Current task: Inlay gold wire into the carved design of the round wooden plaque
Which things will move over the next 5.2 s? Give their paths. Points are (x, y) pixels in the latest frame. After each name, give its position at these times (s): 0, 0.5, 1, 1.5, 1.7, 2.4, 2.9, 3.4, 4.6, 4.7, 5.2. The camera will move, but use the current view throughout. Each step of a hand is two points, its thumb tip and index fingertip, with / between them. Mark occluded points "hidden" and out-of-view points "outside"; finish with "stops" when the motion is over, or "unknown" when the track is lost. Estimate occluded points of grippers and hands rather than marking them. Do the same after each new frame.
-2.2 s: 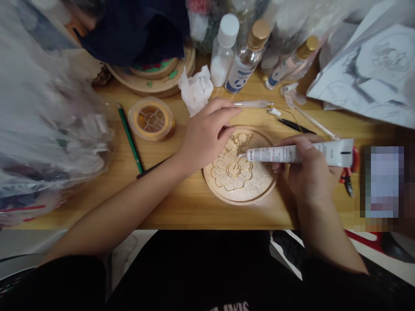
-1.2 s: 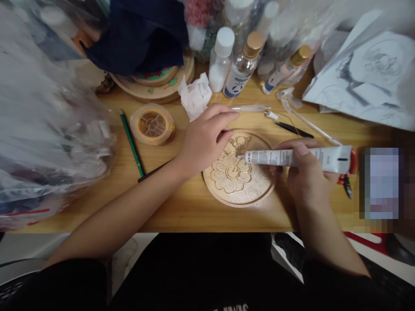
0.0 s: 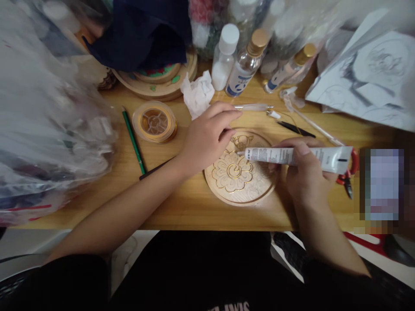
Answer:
right hand: (296, 143)/(281, 149) (292, 144)/(279, 150) (289, 148)/(275, 153) (293, 146)/(277, 151) (295, 144)/(281, 150) (295, 147)/(283, 154) (290, 149)/(279, 156) (304, 139)/(288, 147) (290, 143)/(277, 153) (290, 142)/(276, 153) (299, 138)/(282, 149)

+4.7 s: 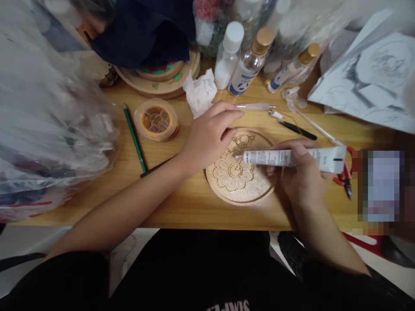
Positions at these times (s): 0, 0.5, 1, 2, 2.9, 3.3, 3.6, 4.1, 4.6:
white glue tube: (294, 158) (299, 155) (306, 140) (310, 140) (281, 156) (284, 155) (282, 156) (284, 155) (285, 154)
right hand: (292, 143)/(278, 153) (302, 138)/(284, 149) (324, 121)/(297, 134) (336, 118)/(303, 131) (274, 143)/(267, 150) (277, 140)/(269, 149) (275, 142)/(266, 150) (277, 141)/(268, 150) (278, 140)/(269, 149)

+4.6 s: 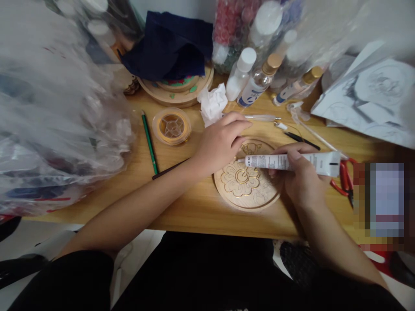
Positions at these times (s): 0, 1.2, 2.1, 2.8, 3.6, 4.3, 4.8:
white glue tube: (292, 162) (296, 163) (296, 160) (315, 144) (393, 130) (397, 136) (319, 152)
small white tube cap: (283, 126) (283, 126) (283, 126) (283, 126) (283, 126) (278, 116) (269, 135)
left hand: (244, 135)/(254, 129) (242, 136)/(252, 129) (241, 137)/(252, 127) (242, 133)/(254, 126) (275, 128)/(269, 130) (291, 119)/(292, 112) (298, 133)/(271, 135)
right hand: (285, 149)/(276, 157) (287, 149)/(281, 156) (289, 147)/(284, 155) (331, 120)/(322, 141) outside/(400, 143) outside/(394, 144) (344, 136)/(317, 148)

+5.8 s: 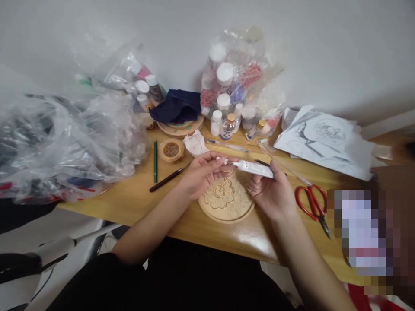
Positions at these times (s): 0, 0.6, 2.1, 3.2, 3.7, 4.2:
white glue tube: (255, 168) (255, 168) (255, 168) (255, 168) (254, 169) (265, 171)
left hand: (228, 161)/(223, 161) (229, 159)/(222, 160) (231, 161)/(221, 160) (233, 164)/(225, 161) (231, 167)/(224, 154) (243, 175)/(253, 164)
right hand: (268, 156)/(257, 166) (269, 156)/(261, 167) (269, 154)/(263, 167) (269, 155)/(263, 167) (267, 156)/(256, 168) (265, 170)/(251, 175)

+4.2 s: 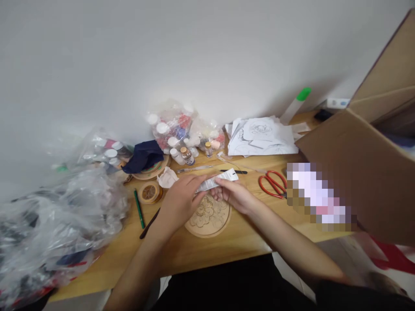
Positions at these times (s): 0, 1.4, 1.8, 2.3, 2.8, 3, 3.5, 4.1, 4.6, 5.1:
white glue tube: (218, 180) (182, 166) (178, 171) (179, 175) (174, 175) (176, 175) (212, 163) (208, 152) (206, 152) (218, 160)
length of gold wire: hidden hidden hidden hidden hidden (224, 164) (292, 214) (267, 182) (254, 165) (269, 177)
left hand: (205, 189)/(209, 178) (170, 178)/(173, 169) (167, 183)/(170, 173) (168, 187)/(170, 178) (162, 188)/(164, 178) (165, 185)/(167, 177) (201, 169)/(203, 166) (197, 159)/(198, 153) (196, 159)/(197, 153) (208, 163)/(211, 159)
right hand: (213, 180)/(211, 186) (195, 167)/(196, 159) (195, 168)/(195, 159) (193, 167)/(193, 157) (206, 157)/(205, 158) (231, 155)/(228, 152) (319, 155)/(320, 161) (215, 182)/(221, 188) (207, 174)/(213, 178) (213, 181)/(219, 187)

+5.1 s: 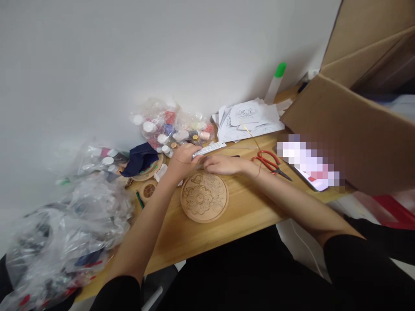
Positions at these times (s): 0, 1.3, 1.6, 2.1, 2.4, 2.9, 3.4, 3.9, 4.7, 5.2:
length of gold wire: (257, 155) (231, 200) (240, 196) (247, 189) (235, 206) (229, 227) (227, 230) (222, 228) (223, 215) (221, 215)
left hand: (200, 154)/(202, 150) (197, 160)/(204, 155) (196, 159)/(204, 153) (173, 172)/(171, 162) (183, 188)/(185, 183) (192, 209)/(196, 210) (198, 204)/(201, 204) (201, 204)/(200, 214) (195, 197)/(193, 206) (195, 197)/(194, 205)
right hand: (206, 170)/(212, 173) (208, 173)/(214, 178) (208, 172)/(213, 177) (213, 169)/(218, 175) (216, 175)/(221, 181) (218, 201)/(218, 197) (206, 200)/(210, 203) (205, 201)/(210, 205) (205, 192)/(204, 194) (201, 194)/(200, 194)

